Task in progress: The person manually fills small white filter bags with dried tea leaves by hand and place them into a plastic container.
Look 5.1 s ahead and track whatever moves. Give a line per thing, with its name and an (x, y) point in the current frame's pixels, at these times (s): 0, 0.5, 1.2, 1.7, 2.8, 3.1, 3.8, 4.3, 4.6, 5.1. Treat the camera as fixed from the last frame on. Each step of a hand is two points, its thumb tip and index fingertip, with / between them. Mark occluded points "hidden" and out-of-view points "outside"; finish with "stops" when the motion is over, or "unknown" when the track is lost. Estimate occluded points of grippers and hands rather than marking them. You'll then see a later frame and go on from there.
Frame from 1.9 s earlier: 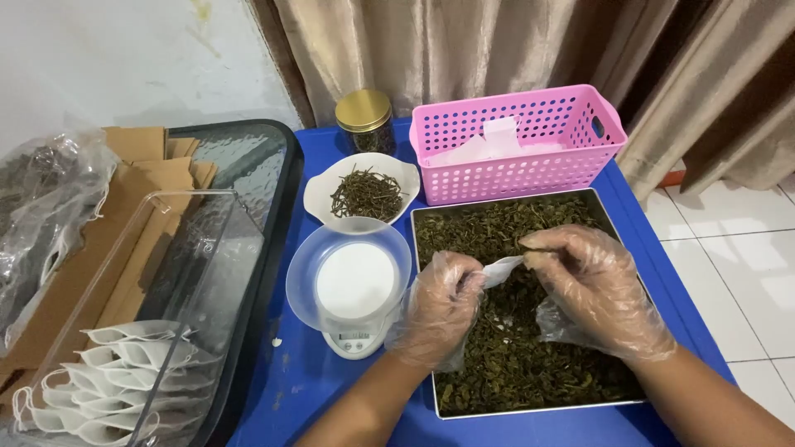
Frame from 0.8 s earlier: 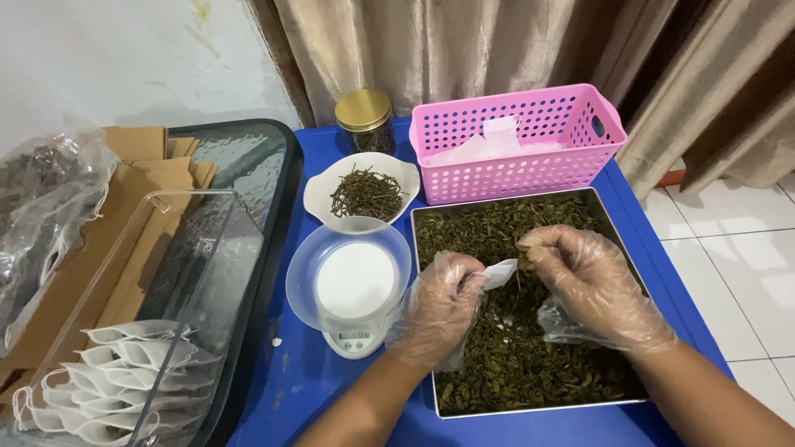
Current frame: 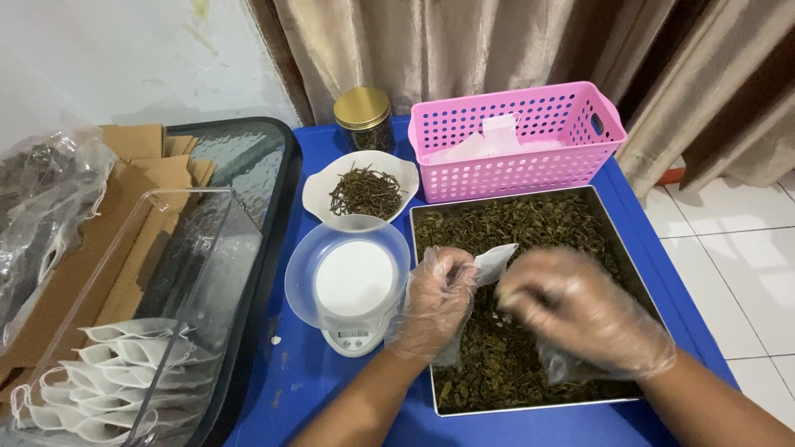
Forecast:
small white filter bag: (492, 263) (492, 263) (490, 262) (492, 263) (500, 274) stops
left hand: (471, 268)/(474, 266) (471, 266)/(474, 267) (470, 267)/(473, 269) (470, 268)/(474, 269) (482, 276)/(488, 273) (482, 280)/(486, 275) (480, 278)/(486, 275) stops
right hand: (505, 298)/(501, 303) (510, 319)/(502, 321) (510, 378)/(496, 361) (513, 363)/(496, 379) (531, 263)/(522, 255) (527, 264)/(517, 257) (527, 268)/(510, 250) (524, 274)/(509, 258) (527, 270)/(512, 257) (527, 264)/(515, 246)

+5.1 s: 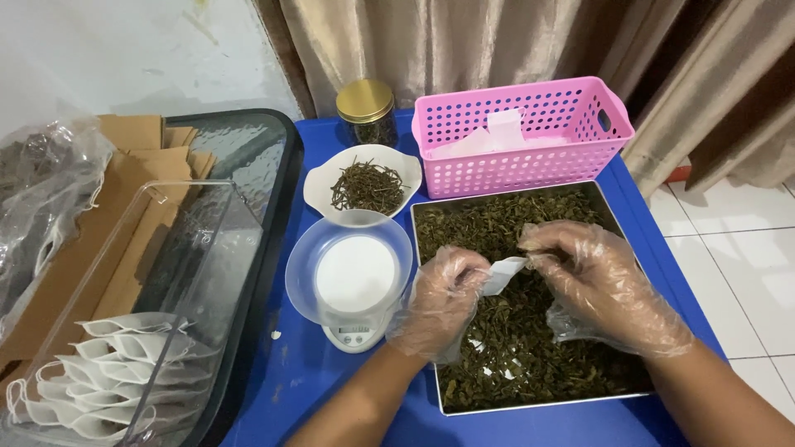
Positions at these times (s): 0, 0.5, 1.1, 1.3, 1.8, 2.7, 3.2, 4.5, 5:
small white filter bag: (501, 274) (502, 279) (510, 275) (508, 277) (516, 286) (509, 273) (500, 270) (499, 269) (505, 275)
left hand: (479, 275)/(490, 272) (489, 275)/(489, 271) (498, 276)/(493, 276) (494, 279)/(498, 279) (501, 286)/(502, 281) (494, 275)/(492, 278) (481, 272)/(488, 269) (483, 266)/(486, 272) (491, 269)/(487, 268)
right hand: (533, 262)/(522, 244) (525, 273)/(517, 267) (537, 256)/(529, 241) (534, 259)/(517, 242) (535, 266)/(507, 256) (545, 255)/(531, 234) (529, 262)/(511, 263) (533, 283)/(525, 288) (526, 265)/(517, 259)

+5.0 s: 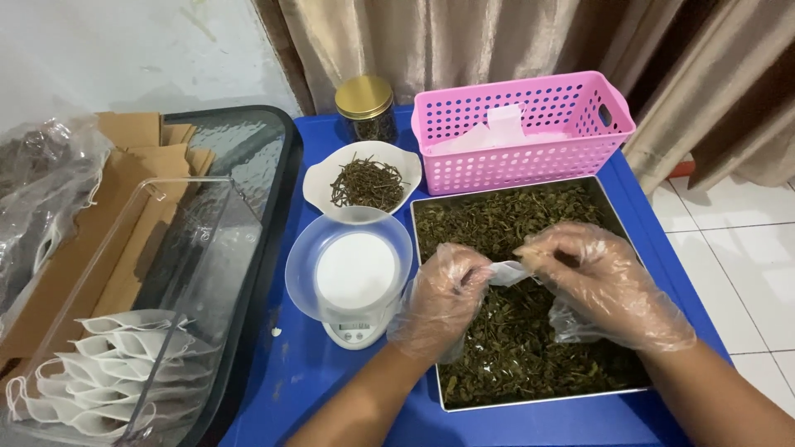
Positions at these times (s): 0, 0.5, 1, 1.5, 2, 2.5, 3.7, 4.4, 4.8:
small white filter bag: (506, 272) (505, 272) (504, 272) (501, 269) (495, 263) (496, 258) (500, 268) stops
left hand: (491, 266)/(487, 265) (491, 268)/(491, 267) (491, 270)/(489, 268) (481, 266)/(485, 270) (472, 258)/(475, 266) (471, 259)/(475, 263) (485, 265)/(488, 269) (483, 267)/(487, 269) (477, 267)/(483, 268)
right hand: (526, 263)/(518, 256) (527, 260)/(515, 254) (524, 270)/(512, 257) (521, 271)/(513, 270) (515, 286)/(517, 293) (507, 329)/(503, 315) (527, 264)/(519, 260) (527, 270)/(516, 260) (525, 276)/(511, 264)

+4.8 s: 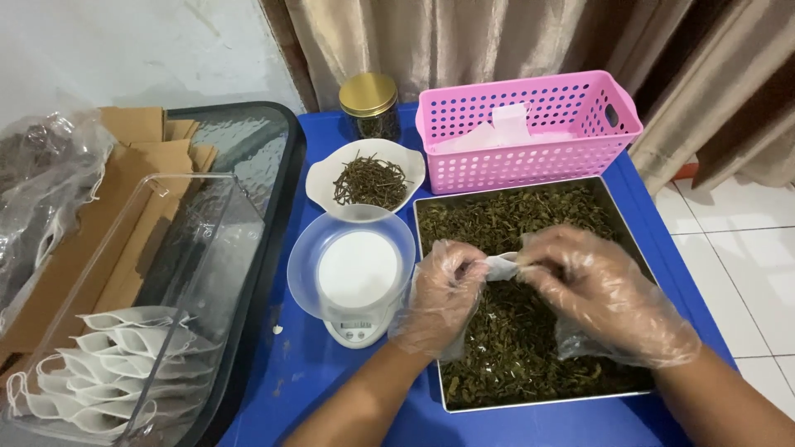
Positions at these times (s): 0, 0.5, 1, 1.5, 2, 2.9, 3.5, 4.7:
small white filter bag: (501, 266) (504, 270) (497, 272) (465, 243) (459, 241) (463, 243) (467, 246) (469, 246)
left hand: (480, 266)/(486, 267) (482, 266)/(487, 268) (523, 279)/(536, 277) (469, 260)/(458, 227) (469, 262)/(454, 227) (470, 260)/(461, 229) (474, 261)/(466, 229) (475, 260)/(468, 231)
right hand: (529, 275)/(515, 263) (524, 279)/(509, 262) (522, 280)/(515, 266) (489, 361)/(464, 330) (548, 315)/(520, 293) (529, 327)/(510, 305) (543, 359)/(547, 334) (562, 261)/(540, 246)

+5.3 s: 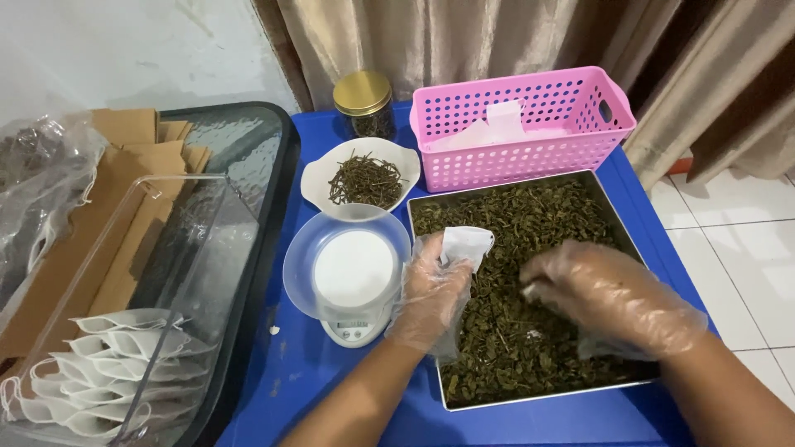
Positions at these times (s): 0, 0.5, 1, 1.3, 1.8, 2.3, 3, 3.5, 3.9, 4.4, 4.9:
small white filter bag: (465, 247) (489, 265) (492, 269) (492, 269) (493, 274) (489, 266) (493, 268) (494, 275) (490, 278) (487, 278) (485, 285)
left hand: (469, 262)/(464, 233) (480, 282)/(492, 256) (485, 273)/(493, 263) (481, 257)/(483, 271) (486, 268)/(495, 273) (474, 259)/(487, 256) (502, 279)/(506, 272) (496, 287)/(503, 274) (488, 259)/(485, 298) (499, 288)/(496, 286) (503, 285)/(499, 287)
right hand: (532, 299)/(522, 287) (538, 265)/(519, 250) (531, 266)/(520, 250) (533, 268)/(516, 249) (524, 271)/(518, 262) (522, 271)/(512, 257) (514, 284)/(507, 257) (533, 278)/(501, 269) (513, 291)/(501, 270) (518, 288)/(506, 272) (518, 294)/(505, 280)

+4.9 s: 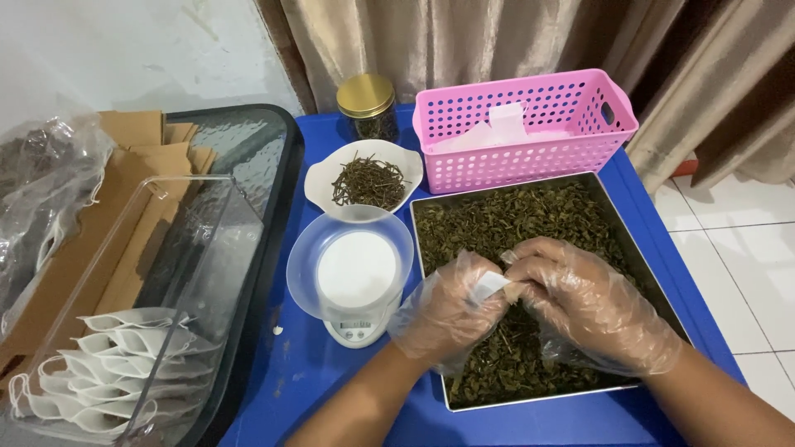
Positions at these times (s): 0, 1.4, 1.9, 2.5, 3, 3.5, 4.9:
small white filter bag: (488, 286) (490, 275) (470, 252) (463, 247) (463, 246) (468, 252) (466, 253)
left hand: (506, 285)/(502, 287) (493, 271)/(505, 273) (483, 256)/(479, 242) (476, 261)/(460, 231) (477, 261)/(445, 232) (474, 268)/(451, 233) (476, 263)/(463, 235)
right hand: (521, 294)/(508, 280) (525, 278)/(516, 272) (513, 382)/(493, 314) (518, 282)/(510, 252) (507, 302)/(501, 317) (557, 275)/(551, 247) (520, 289)/(513, 285)

